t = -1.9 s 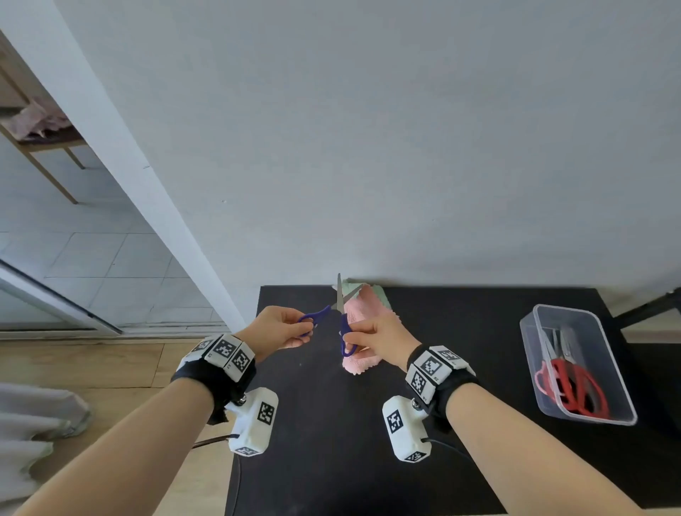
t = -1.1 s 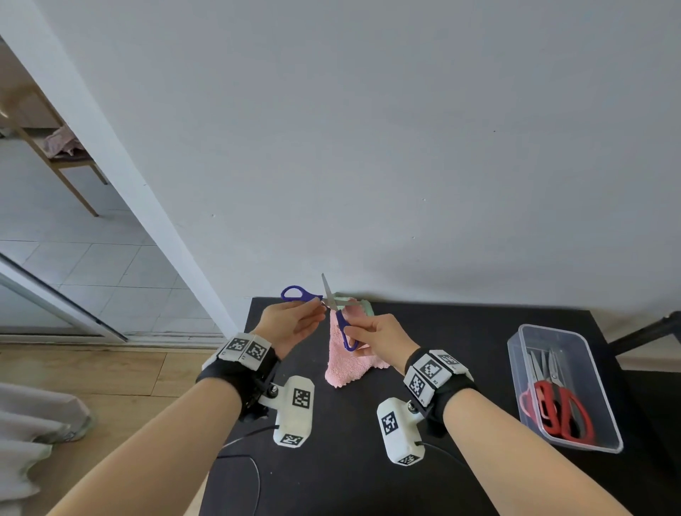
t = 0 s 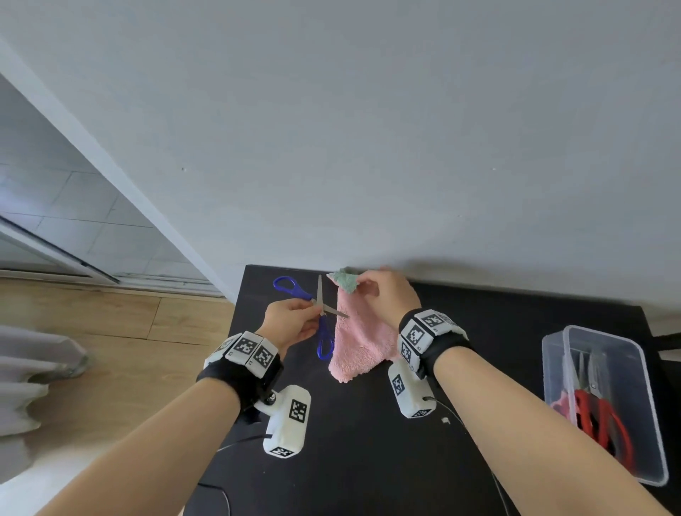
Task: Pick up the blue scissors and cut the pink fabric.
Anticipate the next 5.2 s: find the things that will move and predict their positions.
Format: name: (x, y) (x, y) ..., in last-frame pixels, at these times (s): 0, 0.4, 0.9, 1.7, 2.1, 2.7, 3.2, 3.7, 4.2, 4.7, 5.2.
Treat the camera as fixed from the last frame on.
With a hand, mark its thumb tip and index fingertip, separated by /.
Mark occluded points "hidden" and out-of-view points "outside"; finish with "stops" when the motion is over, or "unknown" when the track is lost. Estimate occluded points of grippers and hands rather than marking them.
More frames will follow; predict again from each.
blue-handled scissors: (317, 309) (311, 305) (323, 298) (344, 304) (331, 300) (332, 292) (333, 295) (330, 282) (340, 286) (335, 285) (316, 277)
pink fabric: (360, 331) (353, 330) (357, 339) (362, 362) (360, 359) (361, 352) (361, 361) (358, 353) (339, 343) (347, 346) (368, 335)
left hand: (323, 305)/(321, 307) (316, 301)/(314, 304) (330, 299)/(326, 300) (351, 312)/(343, 301) (337, 302)/(330, 291) (337, 296)/(332, 286) (337, 297)/(334, 287) (333, 286)/(335, 281) (342, 288)/(341, 284) (335, 283)/(331, 282) (319, 275)/(314, 274)
right hand: (368, 290)/(354, 282) (348, 275)/(344, 280) (332, 286)/(338, 297) (349, 311)/(346, 308) (354, 311)/(354, 313) (350, 290)/(347, 284) (356, 308)/(356, 314) (369, 295)/(361, 293) (355, 288)/(346, 283) (361, 283)/(354, 287) (402, 277)/(395, 281)

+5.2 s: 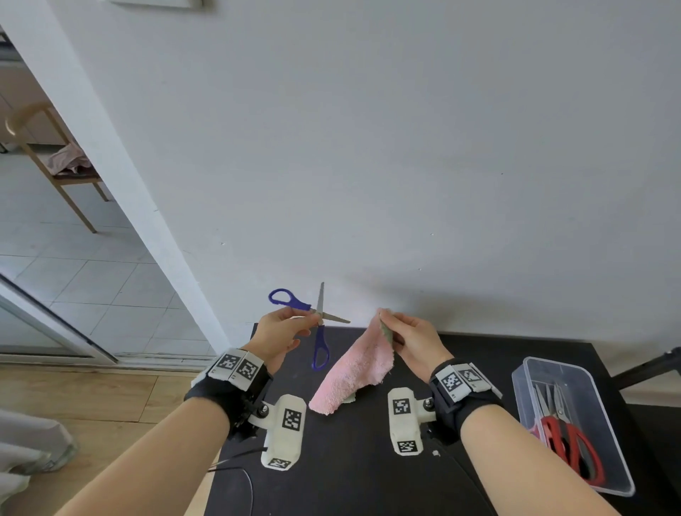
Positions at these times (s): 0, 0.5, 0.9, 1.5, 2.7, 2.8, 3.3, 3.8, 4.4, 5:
blue-handled scissors: (316, 317) (333, 347) (336, 342) (327, 351) (329, 338) (331, 342) (322, 330) (322, 317) (316, 315) (332, 323)
pink fabric: (359, 364) (353, 370) (348, 384) (349, 388) (332, 375) (333, 376) (351, 359) (351, 361) (351, 361) (333, 374)
left hand: (318, 315)/(314, 315) (334, 348)/(334, 351) (338, 350)/(336, 351) (326, 355)/(327, 356) (334, 341)/(331, 344) (333, 347)/(331, 350) (324, 330)/(324, 336) (317, 320)/(326, 319) (319, 321)/(314, 315) (333, 328)/(330, 325)
right hand: (381, 314)/(376, 317) (354, 323)/(350, 318) (340, 351)/(343, 351) (357, 351)/(366, 357) (339, 329)/(334, 333) (341, 329)/(337, 333) (370, 319)/(365, 322) (368, 321)/(364, 322) (366, 316)/(358, 320) (334, 325)/(333, 327)

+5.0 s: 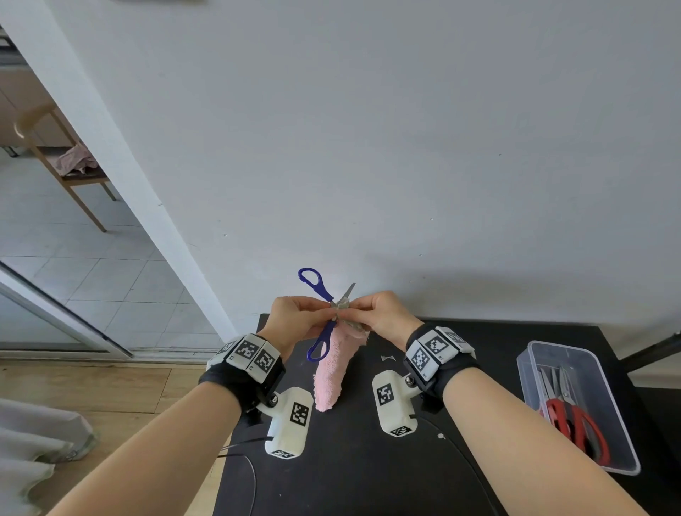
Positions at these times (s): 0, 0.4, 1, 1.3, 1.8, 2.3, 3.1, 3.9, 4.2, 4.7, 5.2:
blue-handled scissors: (334, 310) (335, 313) (331, 306) (336, 310) (321, 303) (324, 329) (330, 332) (334, 330) (326, 333) (310, 312) (316, 304)
pink fabric: (337, 360) (339, 362) (348, 353) (343, 360) (347, 362) (352, 355) (345, 370) (342, 376) (346, 375) (354, 373) (349, 377)
left hand: (336, 314)/(333, 312) (335, 314)/(333, 313) (335, 309)/(334, 307) (340, 312)/(337, 313) (324, 307)/(323, 306) (325, 334)/(324, 331) (330, 334)/(331, 336) (333, 333)/(332, 332) (323, 334)/(324, 336) (312, 315)/(312, 314) (320, 307)/(319, 304)
right hand: (336, 312)/(336, 313) (342, 320)/(343, 323) (358, 308)/(356, 306) (343, 312)/(344, 319) (361, 323)/(362, 333) (353, 310)/(351, 309) (347, 329)/(355, 334) (338, 333)/(341, 333) (348, 333)/(350, 335) (366, 331)/(366, 331) (349, 342)/(353, 336)

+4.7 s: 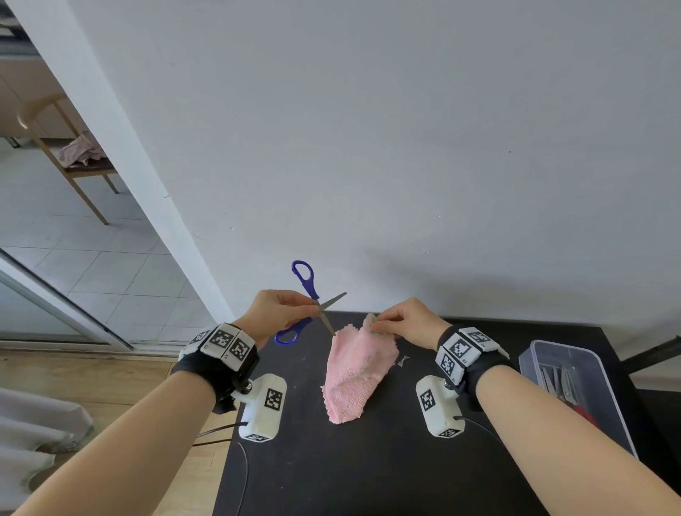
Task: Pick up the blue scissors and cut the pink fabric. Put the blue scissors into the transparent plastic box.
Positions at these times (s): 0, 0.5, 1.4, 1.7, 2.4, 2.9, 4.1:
blue-handled scissors: (315, 306) (321, 299) (355, 303) (369, 304) (391, 320) (421, 360) (593, 423)
left hand: (317, 309)/(317, 309) (326, 301)/(324, 298) (322, 278)/(330, 283) (336, 305)/(343, 307) (378, 334)/(387, 331) (419, 376)/(417, 377) (513, 426)/(509, 431)
right hand: (371, 327)/(370, 327) (353, 337)/(357, 332) (359, 332)/(355, 330) (369, 330)/(364, 331) (393, 336)/(389, 325) (413, 383)/(415, 364) (596, 438)/(592, 419)

